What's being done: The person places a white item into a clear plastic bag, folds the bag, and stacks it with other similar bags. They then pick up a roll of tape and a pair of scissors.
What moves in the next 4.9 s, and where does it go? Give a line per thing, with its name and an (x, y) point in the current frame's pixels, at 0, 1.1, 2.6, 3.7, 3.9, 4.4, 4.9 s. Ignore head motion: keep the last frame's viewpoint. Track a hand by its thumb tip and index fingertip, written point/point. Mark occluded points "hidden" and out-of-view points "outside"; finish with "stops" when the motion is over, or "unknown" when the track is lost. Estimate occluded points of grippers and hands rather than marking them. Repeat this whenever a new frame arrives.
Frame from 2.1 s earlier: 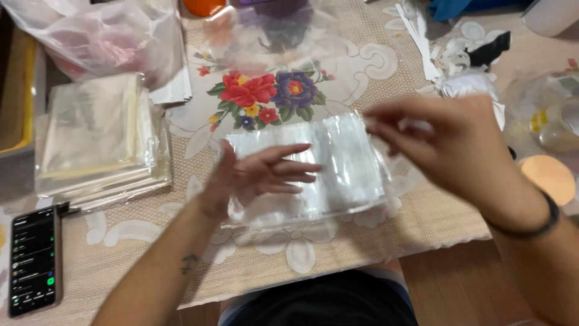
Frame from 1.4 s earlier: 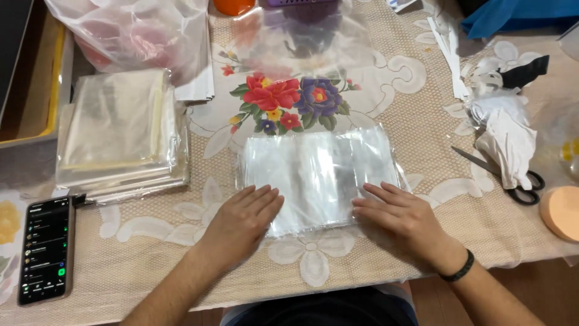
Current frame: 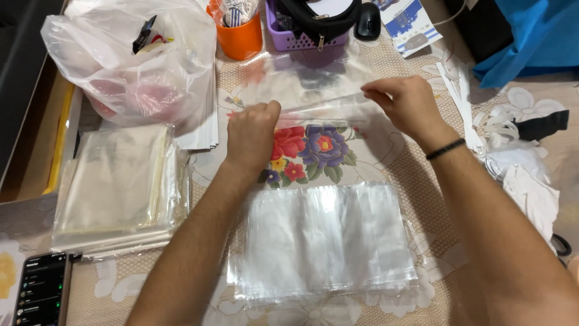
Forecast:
crumpled white cloth: (532, 196) (532, 196) hidden (461, 185) (464, 184) (472, 182) (472, 182)
clear plastic bag: (317, 110) (325, 240) hidden hidden hidden hidden hidden
clear plastic bag: hidden (308, 138) (308, 138) (313, 139) (316, 124) (312, 115) (344, 97)
left hand: (266, 117)/(270, 123) (263, 280)/(287, 254) (290, 274)/(292, 224) (310, 157)/(302, 127) (303, 161)/(299, 167) (290, 162)/(290, 155) (266, 91)/(267, 88)
right hand: (364, 94)/(363, 89) (405, 266)/(394, 240) (290, 280)/(268, 244) (491, 172)/(482, 169) (423, 162)/(424, 136) (350, 135)/(351, 132) (445, 38)/(456, 22)

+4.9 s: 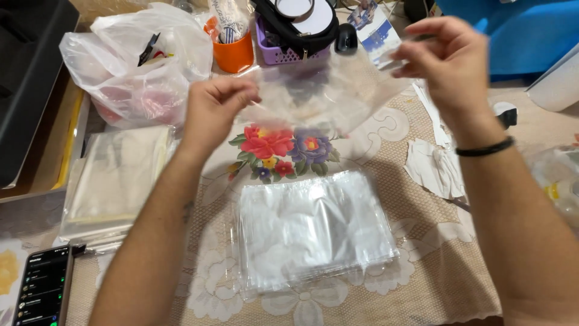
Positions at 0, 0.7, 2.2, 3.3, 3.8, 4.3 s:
clear plastic bag: (321, 95) (326, 132) hidden hidden hidden hidden
clear plastic bag: hidden hidden (294, 103) (339, 130) (331, 133) (309, 233)
left hand: (256, 92)/(257, 90) (228, 160)/(229, 158) (297, 132)/(279, 111) (292, 109)/(294, 112) (246, 110)/(247, 100) (250, 275)/(253, 268)
right hand: (399, 46)/(406, 34) (441, 123)/(439, 112) (331, 100)/(333, 100) (409, 100)/(401, 89) (432, 111)/(431, 99) (376, 271)/(367, 256)

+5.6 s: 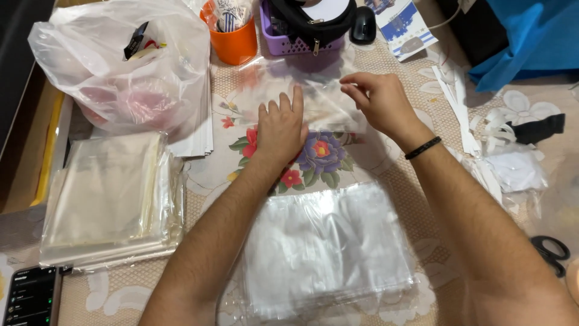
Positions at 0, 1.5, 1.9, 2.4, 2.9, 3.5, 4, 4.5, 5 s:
crumpled white cloth: (481, 177) (481, 177) (445, 168) (412, 159) (321, 192) (283, 183) (373, 214) (458, 195) (458, 195)
clear plastic bag: (312, 104) (320, 273) hidden hidden hidden hidden hidden hidden hidden
left hand: (305, 125)/(296, 88) (345, 254)/(331, 204) (341, 306)/(360, 267) (336, 303)/(356, 265) (339, 301)/(358, 263) (340, 301)/(360, 262) (339, 304)/(355, 257) (346, 216)/(322, 187) (355, 223)/(330, 201)
right hand: (343, 88)/(337, 84) (368, 313)/(369, 269) (455, 179)/(450, 168) (422, 165)/(425, 194) (343, 214)/(331, 201) (295, 202)/(290, 205) (392, 232)/(384, 252) outside/(382, 281) outside/(412, 272)

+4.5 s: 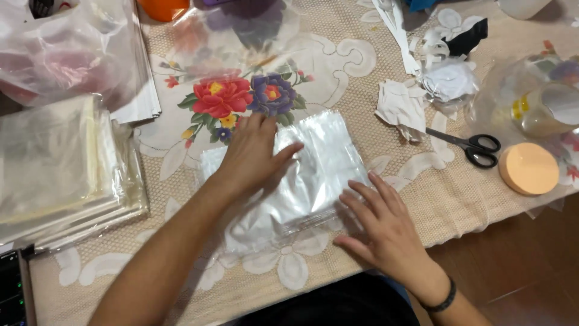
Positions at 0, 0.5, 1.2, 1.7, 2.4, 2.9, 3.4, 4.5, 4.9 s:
stack of clear plastic bags: (285, 181) (290, 192) (290, 187) (290, 187) (289, 185) (289, 187) (286, 190) (283, 195) (287, 192)
left hand: (302, 145)/(278, 125) (313, 153)/(288, 139) (310, 229)/(317, 207) (317, 237)/(315, 207) (288, 231)/(337, 195) (283, 220)/(320, 198) (277, 216)/(318, 197) (242, 234)/(249, 223) (288, 272)/(253, 222)
right hand: (333, 242)/(342, 195) (337, 258)/(368, 183) (361, 230)/(379, 190) (349, 244)/(363, 223) (337, 231)/(327, 220) (335, 239)/(316, 230) (340, 230)/(339, 224) (348, 221)/(325, 207) (333, 238)/(329, 200)

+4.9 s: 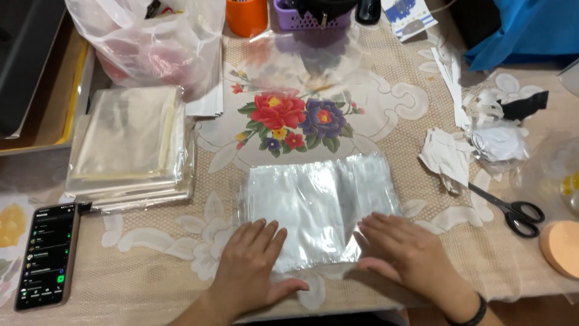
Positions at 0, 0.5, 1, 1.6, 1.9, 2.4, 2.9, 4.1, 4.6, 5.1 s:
clear plastic bag: (303, 68) (314, 67) (321, 68) (325, 72) (324, 59) (351, 56) (361, 99) (375, 103) stops
left hand: (309, 288)/(283, 232) (300, 93)/(296, 73) (291, 97)/(293, 102) (291, 98)/(297, 100) (298, 78)/(302, 78) (286, 26)/(291, 18) (304, 87)/(296, 71) (356, 230)/(356, 167) (322, 254)/(324, 223) (315, 235)/(306, 237)
right hand: (358, 266)/(362, 229) (343, 86)/(347, 59) (349, 82)/(368, 58) (358, 88)/(375, 79) (333, 74)/(344, 42) (415, 31)/(416, 25) (405, 87)/(406, 89) (354, 274)/(388, 233) (343, 276)/(354, 272) (350, 261)/(342, 255)

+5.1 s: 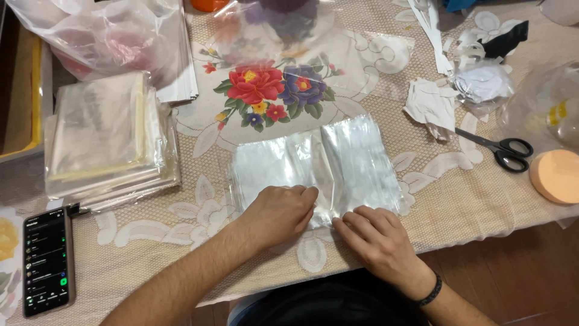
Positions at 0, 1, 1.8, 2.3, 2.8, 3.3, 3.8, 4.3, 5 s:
stack of clear plastic bags: (315, 177) (313, 175) (318, 181) (316, 184) (316, 181) (317, 180) (311, 164) (320, 121) (346, 118)
left hand: (310, 206)/(301, 209) (331, 244)/(302, 218) (340, 156)/(315, 132) (329, 163)/(309, 141) (326, 154)/(313, 133) (308, 158)/(322, 112) (299, 129)/(289, 79) (289, 92)/(254, 31) (337, 69)/(284, 21)
right hand: (346, 225)/(337, 220) (337, 229)/(334, 224) (315, 237)/(317, 207) (315, 238)/(318, 200) (315, 235)/(316, 201) (333, 250)/(351, 205) (349, 205)/(336, 194) (348, 179)/(397, 138) (358, 148)/(360, 122)

